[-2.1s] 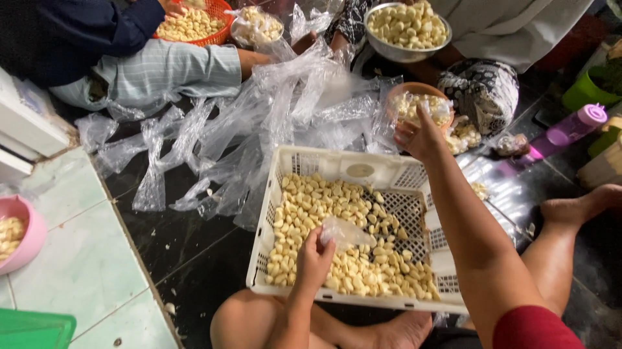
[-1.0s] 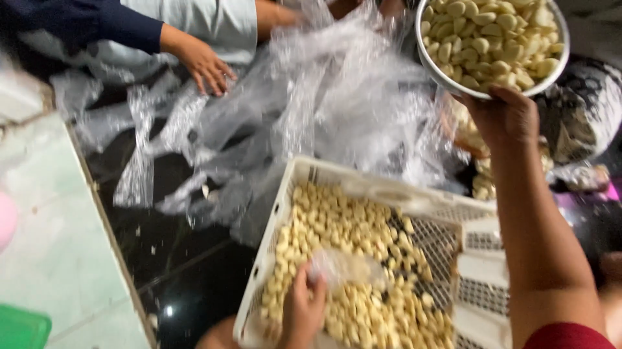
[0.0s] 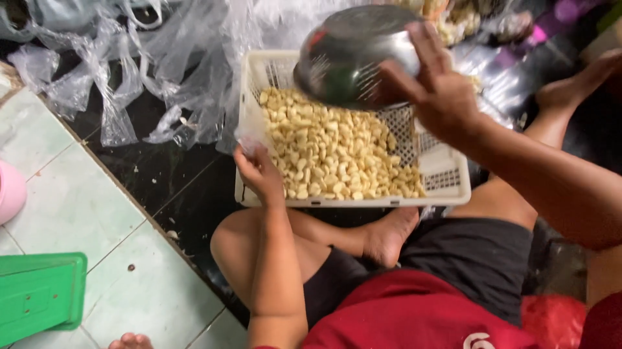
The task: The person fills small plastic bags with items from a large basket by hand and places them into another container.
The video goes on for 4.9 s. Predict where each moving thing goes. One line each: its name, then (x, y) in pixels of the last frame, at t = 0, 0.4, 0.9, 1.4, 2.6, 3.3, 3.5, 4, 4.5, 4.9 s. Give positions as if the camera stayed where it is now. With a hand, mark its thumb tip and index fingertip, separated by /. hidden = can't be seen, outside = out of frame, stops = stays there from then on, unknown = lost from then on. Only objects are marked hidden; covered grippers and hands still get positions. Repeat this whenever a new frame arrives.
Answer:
metal colander bowl: (362, 56) outside outside outside stops
small clear plastic bag: (252, 126) (276, 118) (282, 124) (306, 135) (332, 146) (347, 156) (347, 156) (341, 161) (329, 157) (275, 150)
left hand: (257, 147)/(248, 143) (282, 140)/(269, 138) (291, 149)/(285, 149) (310, 153)/(313, 161) (350, 170)/(336, 156) (365, 190)/(347, 163) (354, 182)/(343, 162) (338, 181)/(338, 158) (328, 166)/(327, 164) (267, 158)/(262, 154)
right hand: (422, 76)/(386, 57) outside outside (324, 151)/(327, 154) (349, 159)/(349, 162) (355, 164)/(351, 156) (356, 162)/(351, 154) (348, 166)/(350, 156) (330, 180)/(331, 172) (294, 147)/(301, 120)

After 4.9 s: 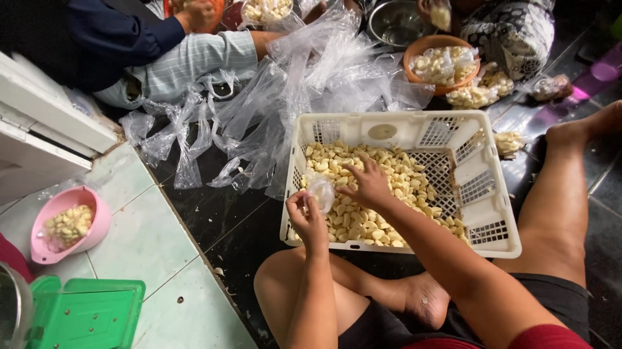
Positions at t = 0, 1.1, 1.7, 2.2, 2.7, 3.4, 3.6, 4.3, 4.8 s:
small clear plastic bag: (320, 192) (343, 193) (342, 196) (345, 193) (347, 193) (345, 189) (346, 190) (342, 195) (348, 191)
left hand: (312, 199)/(308, 195) (336, 190)/(333, 187) (331, 184)/(333, 183) (339, 185)/(338, 184) (338, 186)/(335, 184) (336, 182)/(330, 183) (337, 182)/(332, 184) (333, 180)/(333, 183) (339, 187)/(336, 185)
right hand: (336, 191)/(343, 168) (361, 179)/(366, 176) (329, 175)/(331, 168) (342, 201)/(347, 181) (359, 203)/(368, 182) (369, 224)/(367, 213) (373, 203)/(371, 196) (338, 179)/(335, 160) (357, 178)/(361, 165)

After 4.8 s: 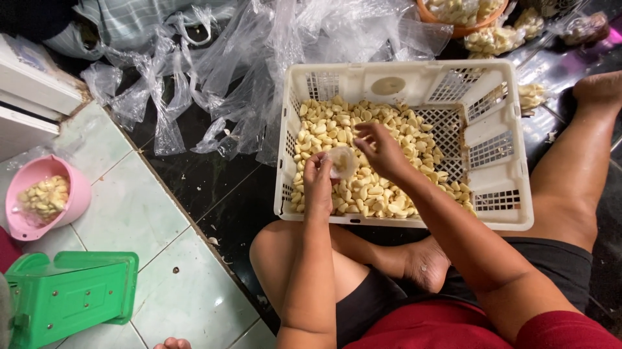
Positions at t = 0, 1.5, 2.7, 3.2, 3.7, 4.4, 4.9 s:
small clear plastic bag: (341, 163) (334, 166) (352, 172) (342, 141) (339, 170) (379, 184) (367, 181)
left hand: (331, 159)/(328, 156) (328, 157)/(323, 149) (329, 180)/(324, 171) (318, 168)/(347, 173) (315, 157)/(345, 152) (374, 204)/(370, 153) (350, 168)/(324, 151)
right hand: (352, 147)/(356, 131) (331, 157)/(327, 150) (345, 166)/(342, 123) (364, 91)/(352, 103) (342, 183)/(334, 174) (360, 180)/(362, 178) (365, 175)/(355, 170)

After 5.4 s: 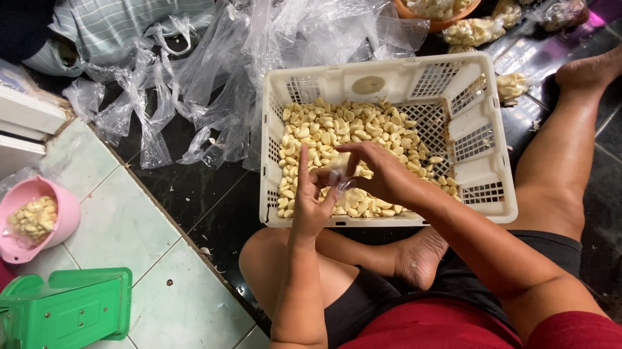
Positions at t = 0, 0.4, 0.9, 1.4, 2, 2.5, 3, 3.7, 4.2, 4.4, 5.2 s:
small clear plastic bag: (341, 175) (341, 185) (345, 182) (349, 183) (359, 186) (410, 85) (496, 26) (482, 29) stops
small clear plastic bag: hidden hidden hidden hidden hidden hidden hidden hidden (350, 116) (355, 130) (355, 163)
left hand: (339, 187)/(300, 148) (337, 182)/(315, 156) (340, 184)/(324, 159) (344, 183)/(330, 162) (359, 183)/(362, 170) (346, 170)/(341, 153) (346, 170)/(340, 151) (353, 170)/(343, 154) (343, 164)/(347, 165) (348, 171)/(346, 184) (361, 186)/(346, 192)
right hand: (349, 185)/(335, 146) (350, 180)/(341, 173) (350, 180)/(349, 172) (349, 185)/(342, 175) (352, 170)/(353, 145) (430, 47)/(443, 26) outside (347, 49)/(338, 42) (350, 169)/(343, 140) (364, 164)/(359, 161) (364, 183)/(366, 161)

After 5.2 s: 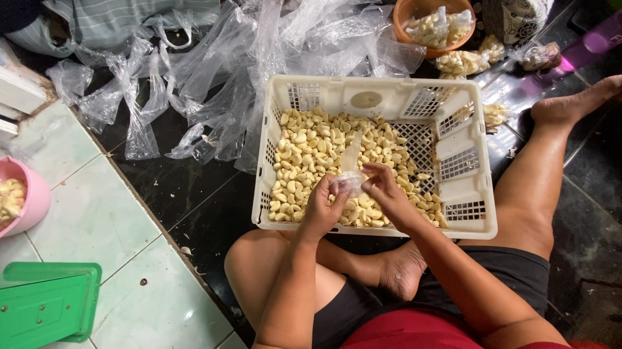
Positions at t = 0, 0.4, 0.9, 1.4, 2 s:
small clear plastic bag: (350, 170) (357, 157) (351, 179) (349, 183) (358, 180)
left hand: (355, 192)/(339, 197) (351, 198)/(347, 188) (358, 192)/(351, 182) (343, 184)/(340, 187) (351, 203)/(353, 184)
right hand: (357, 190)/(359, 169) (359, 194)/(368, 189) (361, 189)/(363, 188) (357, 195)/(359, 194) (364, 188)/(369, 169)

